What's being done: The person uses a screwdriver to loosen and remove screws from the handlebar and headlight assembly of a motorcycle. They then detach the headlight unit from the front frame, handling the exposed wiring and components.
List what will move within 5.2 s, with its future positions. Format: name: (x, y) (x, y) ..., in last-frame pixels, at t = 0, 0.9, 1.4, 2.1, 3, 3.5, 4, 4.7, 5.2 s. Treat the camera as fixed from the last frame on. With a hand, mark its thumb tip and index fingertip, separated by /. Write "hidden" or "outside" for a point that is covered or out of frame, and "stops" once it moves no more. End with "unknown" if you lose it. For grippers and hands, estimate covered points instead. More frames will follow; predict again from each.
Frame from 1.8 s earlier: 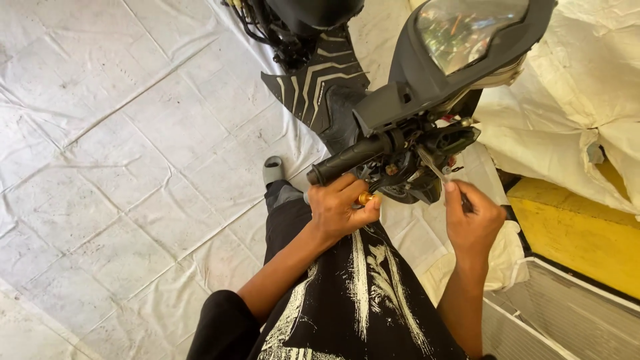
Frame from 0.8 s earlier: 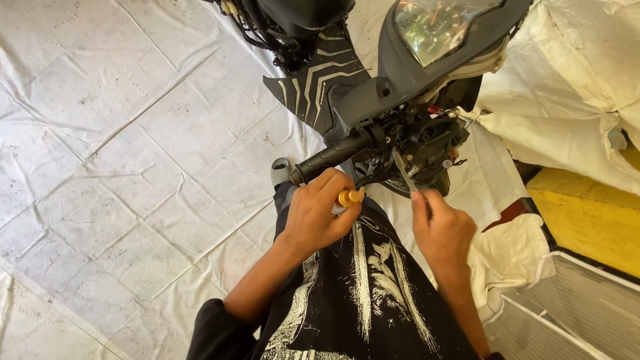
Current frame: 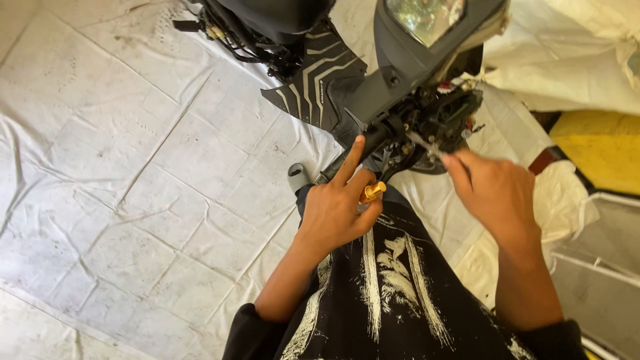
gray toothbrush-like tool: (434, 150) (405, 167) (386, 164) (380, 168) (388, 141) (394, 129) (387, 141) (401, 144) (392, 141)
small spray bottle with orange cap: (371, 193) (351, 193) (340, 184) (338, 192) (336, 185) (327, 195) (332, 198) stops
left hand: (374, 198)/(366, 186) (360, 190)/(357, 180) (356, 171)/(350, 172) (346, 166)/(342, 196) (362, 174)/(352, 176) (352, 185)/(347, 184) (360, 187)/(349, 181) (363, 184)/(352, 180) (360, 180)/(350, 179)
right hand: (448, 157)/(466, 181) (418, 174)/(414, 176) (402, 165)/(402, 168) (404, 171)/(395, 175) (411, 159)/(404, 165) (419, 140)/(418, 156) (407, 158)/(404, 170) (417, 159)/(414, 175) (406, 153)/(404, 168)

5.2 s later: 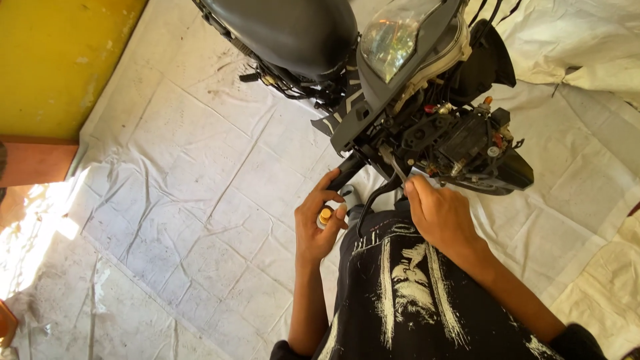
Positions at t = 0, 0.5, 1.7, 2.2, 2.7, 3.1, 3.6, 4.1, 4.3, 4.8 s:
right hand: (411, 181)/(413, 196) (408, 180)/(413, 195) (407, 181)/(405, 191) (407, 182)/(408, 199) (406, 187)/(405, 201) (405, 186)/(404, 200) (402, 182)/(403, 194) (410, 183)/(408, 197) (408, 189)/(406, 205) (408, 190)/(409, 209)

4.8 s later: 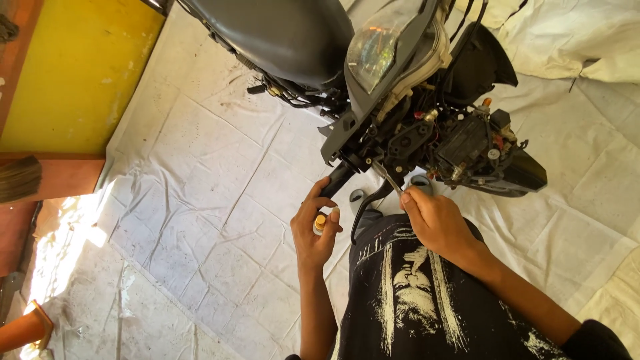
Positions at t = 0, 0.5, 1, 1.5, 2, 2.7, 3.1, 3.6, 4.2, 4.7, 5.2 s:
gray toothbrush-like tool: (392, 183) (389, 178) (392, 176) (403, 170) (414, 172) (387, 188) (397, 170) (408, 166) (420, 166) (417, 181) (415, 170)
left hand: (338, 208)/(338, 207) (345, 205)/(342, 202) (348, 209)/(344, 207) (349, 211)/(345, 207) (340, 232)/(343, 214) (315, 218)/(339, 217) (300, 226)/(319, 189) (297, 211)/(316, 183) (314, 209)/(320, 181) (326, 214)/(326, 183) (324, 212)/(322, 181)
right hand: (405, 193)/(407, 212) (400, 190)/(401, 208) (404, 188)/(399, 202) (410, 186)/(408, 193) (427, 184)/(430, 191) (403, 193)/(409, 203) (420, 177)/(425, 181) (424, 171)/(429, 174) (435, 172)/(444, 180) (438, 191)/(441, 197) (431, 176)/(434, 187)

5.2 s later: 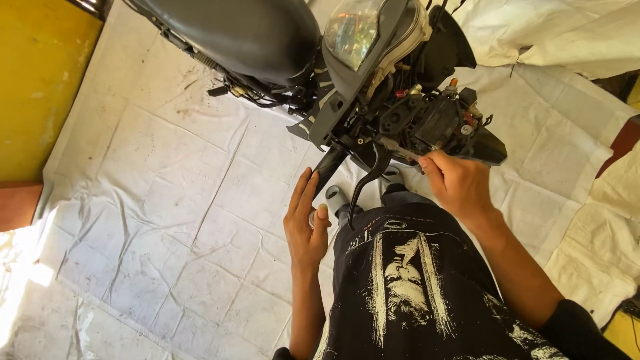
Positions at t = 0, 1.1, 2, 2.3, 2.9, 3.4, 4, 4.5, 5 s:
gray toothbrush-like tool: (407, 153) (383, 191) (376, 195) (371, 204) (386, 178) (400, 162) (394, 173) (370, 203) (387, 177)
left hand: (325, 203)/(318, 172) (321, 211)/(318, 179) (318, 211)/(327, 192) (315, 211)/(326, 194) (311, 208)/(323, 191) (312, 208)/(324, 191) (314, 206)/(326, 190) (321, 204)/(330, 191) (325, 209)/(332, 195)
right hand: (424, 158)/(427, 168) (399, 192)/(406, 201) (393, 197)/(395, 204) (390, 206)/(396, 210) (395, 187)/(399, 194) (414, 169)/(412, 180) (408, 182)/(408, 193) (384, 206)/(391, 215) (399, 184)/(396, 192)

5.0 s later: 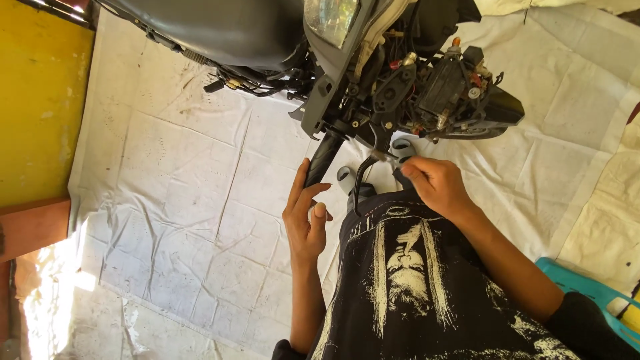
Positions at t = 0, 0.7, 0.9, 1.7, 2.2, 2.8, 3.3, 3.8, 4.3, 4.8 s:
gray toothbrush-like tool: (390, 160) (395, 159) (401, 157) (392, 158) (388, 130) (380, 77) (351, 98) (360, 79) (354, 92) (371, 76)
small spray bottle with orange cap: (314, 213) (320, 215) (320, 216) hidden hidden hidden (279, 186) stops
left hand: (323, 204)/(331, 187) (329, 206)/(336, 191) (331, 205)/(338, 191) (308, 199)/(331, 211) (314, 139)/(322, 178) (296, 148)/(307, 171) (289, 163)/(288, 172) (291, 161)/(295, 176) (293, 156)/(309, 182) (293, 159)/(310, 186)
right hand: (403, 167)/(400, 175) (397, 182)/(397, 186) (408, 167)/(403, 171) (413, 152)/(416, 161) (403, 116)/(411, 124) (400, 68)/(396, 77) (368, 85)/(377, 78) (376, 68)/(395, 69) (370, 81)/(389, 84) (379, 70)/(395, 81)

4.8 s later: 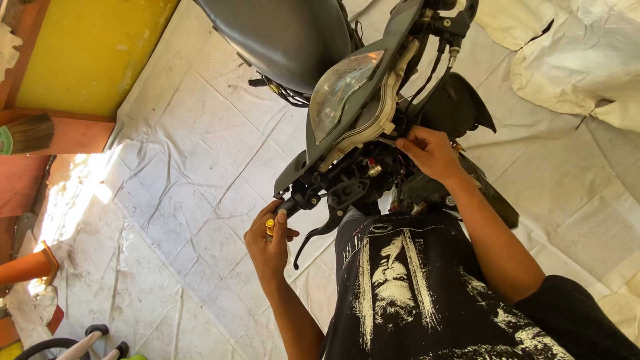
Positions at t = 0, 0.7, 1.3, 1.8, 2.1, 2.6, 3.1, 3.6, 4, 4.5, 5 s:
gray toothbrush-like tool: (388, 141) (387, 157) (390, 155) (392, 152) (388, 155) (382, 166) (386, 154) (373, 156) (375, 152) (376, 159) (376, 146)
small spray bottle with orange cap: (270, 226) (270, 232) (272, 234) (270, 235) (268, 235) (274, 231) (280, 229) (285, 223) stops
left hand: (286, 211)/(296, 234) (284, 214)/(294, 235) (285, 217)/(295, 238) (284, 218)/(295, 238) (282, 217)/(294, 235) (288, 212)/(299, 231) (292, 210)/(303, 230) (298, 207)/(309, 228) stops
right hand: (397, 140)/(409, 153) (397, 161)/(406, 173) (401, 161)/(406, 172) (403, 155)/(406, 169) (400, 160)/(402, 174) (394, 165)/(396, 178) (399, 148)/(401, 152) (390, 148)/(392, 150) (394, 146)/(401, 149) (389, 153)/(399, 156) (396, 138)/(410, 143)

